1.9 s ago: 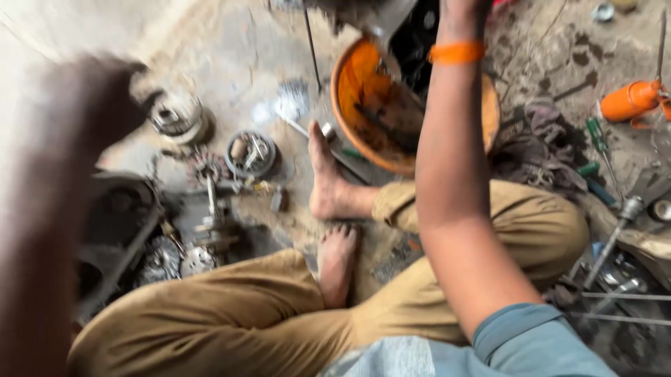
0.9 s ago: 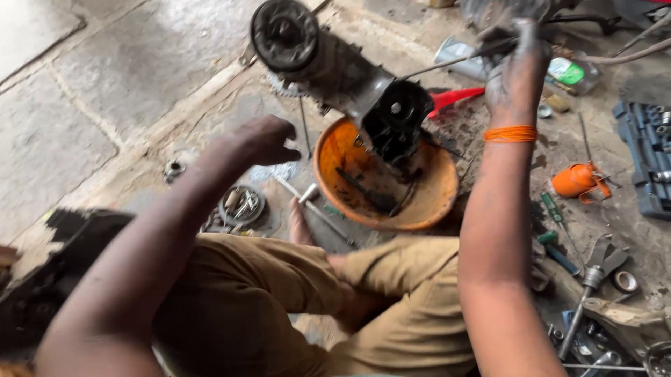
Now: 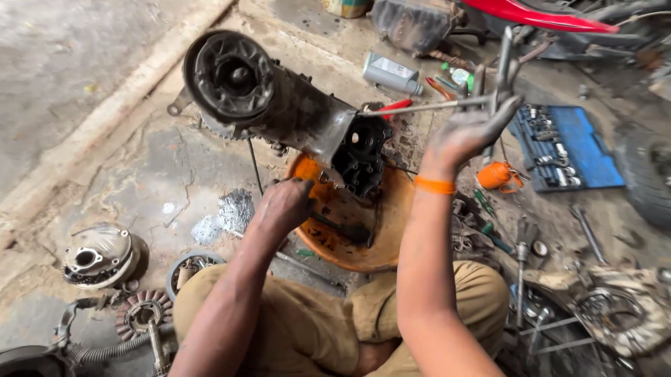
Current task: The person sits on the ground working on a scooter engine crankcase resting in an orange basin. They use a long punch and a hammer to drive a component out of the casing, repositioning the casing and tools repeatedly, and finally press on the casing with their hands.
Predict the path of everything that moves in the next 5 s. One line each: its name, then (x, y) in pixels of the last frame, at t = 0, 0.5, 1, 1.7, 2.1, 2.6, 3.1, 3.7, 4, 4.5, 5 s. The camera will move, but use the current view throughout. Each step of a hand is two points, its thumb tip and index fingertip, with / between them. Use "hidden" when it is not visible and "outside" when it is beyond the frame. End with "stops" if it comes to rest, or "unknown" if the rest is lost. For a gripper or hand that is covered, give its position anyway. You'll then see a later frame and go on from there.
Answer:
steel T-handle socket wrench: (440, 106) (416, 113) (425, 124) (437, 153) (420, 220) (412, 226) (409, 229) (406, 234) stops
left hand: (314, 201)/(308, 192) (328, 203)/(324, 194) (321, 182)/(319, 174) (321, 177)/(318, 167) (323, 180)/(318, 165) (358, 141)/(365, 128) (367, 156)/(366, 148) (359, 188)/(361, 179) (356, 192)/(360, 183) (360, 196)/(367, 188) (362, 205)/(367, 196)
right hand: (520, 97)/(519, 69) (459, 94)/(460, 84) (510, 121)/(480, 119) (518, 127)/(486, 148) (448, 190)/(439, 209) (441, 193)/(431, 202) (440, 193)/(432, 199) (442, 204)/(435, 206) (442, 206)/(438, 211) stops

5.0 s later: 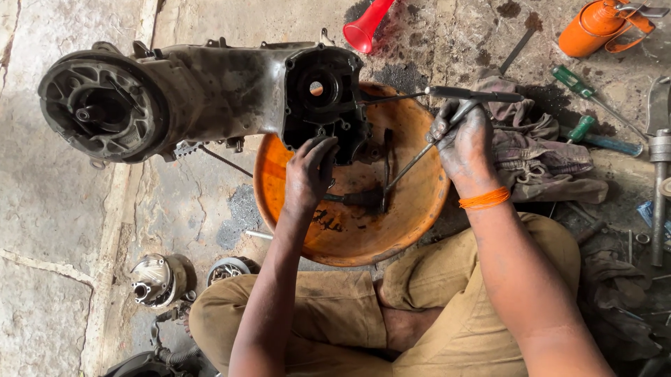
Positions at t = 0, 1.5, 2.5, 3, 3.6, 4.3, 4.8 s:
steel T-handle socket wrench: (414, 160) (415, 158) (379, 171) (364, 191) (414, 140) (395, 129) (400, 116)
left hand: (331, 149)/(333, 137) (336, 159)/(346, 142) (332, 150)/(335, 146) (335, 150)/(339, 143) (380, 117)/(399, 127) (380, 111)/(393, 109) (384, 109)/(396, 95)
right hand: (462, 101)/(451, 114) (462, 100)/(444, 115) (460, 109)/(430, 109) (397, 153)/(381, 163) (478, 194)/(466, 158) (466, 177)/(409, 158) (481, 151)/(436, 133)

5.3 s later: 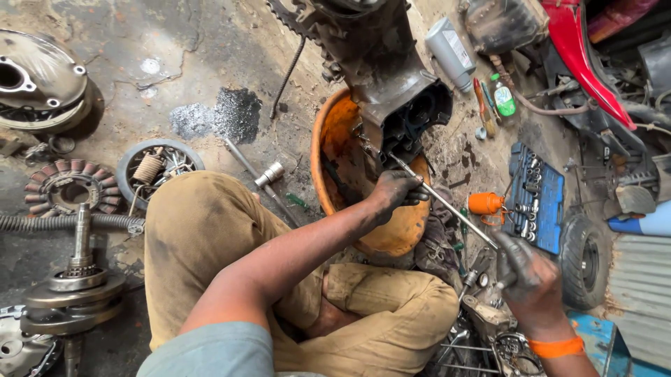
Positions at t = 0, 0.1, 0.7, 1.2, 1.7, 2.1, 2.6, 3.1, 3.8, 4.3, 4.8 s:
steel T-handle socket wrench: (446, 203) (445, 202) (461, 200) (465, 205) (460, 199) (472, 210) (482, 197) (491, 213) (470, 208) (474, 206) (507, 217)
left hand: (417, 176)/(421, 183) (417, 175)/(421, 184) (434, 185)/(439, 198) (435, 195)/(427, 193) (396, 192)/(383, 181) (391, 163)/(400, 157) (389, 171)/(396, 165) (382, 168)/(392, 164) (385, 168)/(396, 166) (388, 171)/(400, 165) (391, 167)/(399, 163)
right hand: (499, 253)/(491, 232) (496, 252)/(489, 230) (566, 215)/(554, 207) (543, 213)/(544, 203) (559, 245)/(554, 229) (558, 232)/(554, 223) (506, 204)/(507, 188) (536, 218)/(527, 201) (516, 227)/(484, 209) (552, 210)/(540, 207) (561, 216)/(541, 212)

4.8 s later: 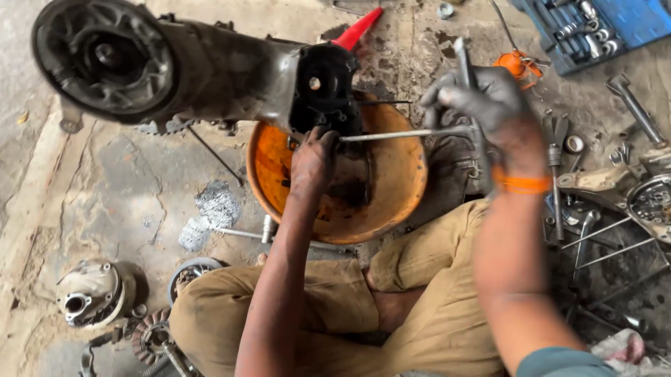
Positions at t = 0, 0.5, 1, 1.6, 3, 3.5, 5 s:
steel T-handle socket wrench: (409, 134) (406, 125) (423, 148) (385, 183) (366, 164) stops
left hand: (331, 148)/(336, 137) (335, 151)/(334, 139) (339, 160)/(337, 145) (335, 155)/(333, 146) (311, 143)/(315, 139) (310, 141)/(306, 120) (308, 136)/(301, 116)
right hand: (453, 87)/(437, 97) (511, 69)/(484, 88) (483, 141)/(475, 137) (408, 146)/(398, 148) (342, 131)/(354, 132) (351, 131)/(363, 131) (348, 131)/(350, 120)

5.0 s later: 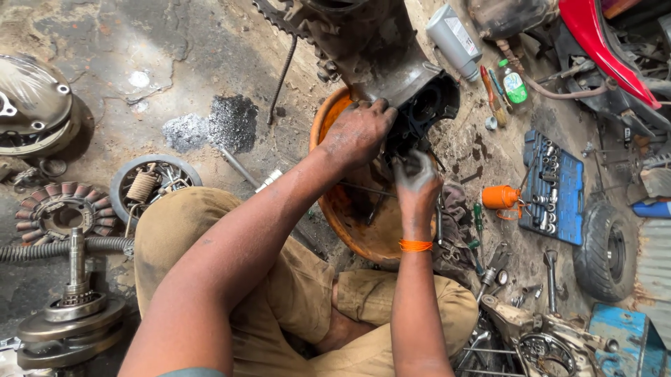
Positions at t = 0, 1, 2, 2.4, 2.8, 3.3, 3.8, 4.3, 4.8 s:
small steel bolt: hidden hidden hidden hidden (402, 163) (403, 161) (416, 159) (393, 134) (394, 137)
right hand: (401, 159)/(409, 152) (407, 160)/(408, 163) (402, 159)/(410, 155) (403, 161)/(410, 157) (404, 161)/(405, 161) (404, 161)/(403, 165) (417, 167)/(424, 158) (398, 140)/(402, 131) (399, 141)/(402, 130)

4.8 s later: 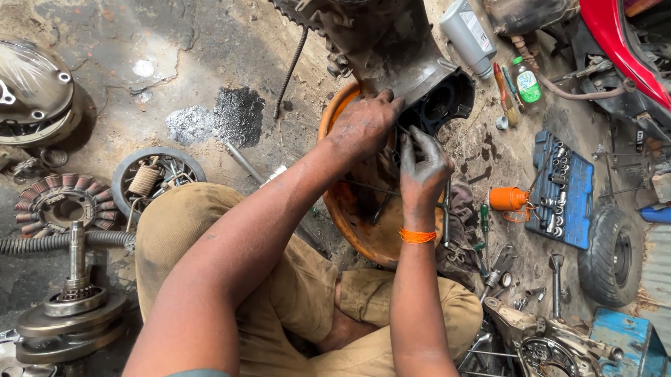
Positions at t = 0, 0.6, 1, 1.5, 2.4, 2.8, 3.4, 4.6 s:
steel T-handle socket wrench: (385, 191) (385, 191) (385, 191) (385, 191) (385, 191) (364, 213) (373, 210) (505, 213)
left hand: (378, 129)/(393, 106) (397, 127)/(401, 114) (391, 127)/(393, 125) (379, 131)/(394, 111) (399, 163)/(406, 147) (386, 159)/(394, 156) (374, 147)/(375, 145) (387, 147)/(406, 131)
right hand: (411, 136)/(414, 125) (411, 120)/(408, 144) (409, 123)/(408, 136) (405, 127)/(408, 140) (418, 177)/(423, 199) (413, 220)/(420, 223) (416, 227)/(421, 217) (555, 267)/(555, 261)

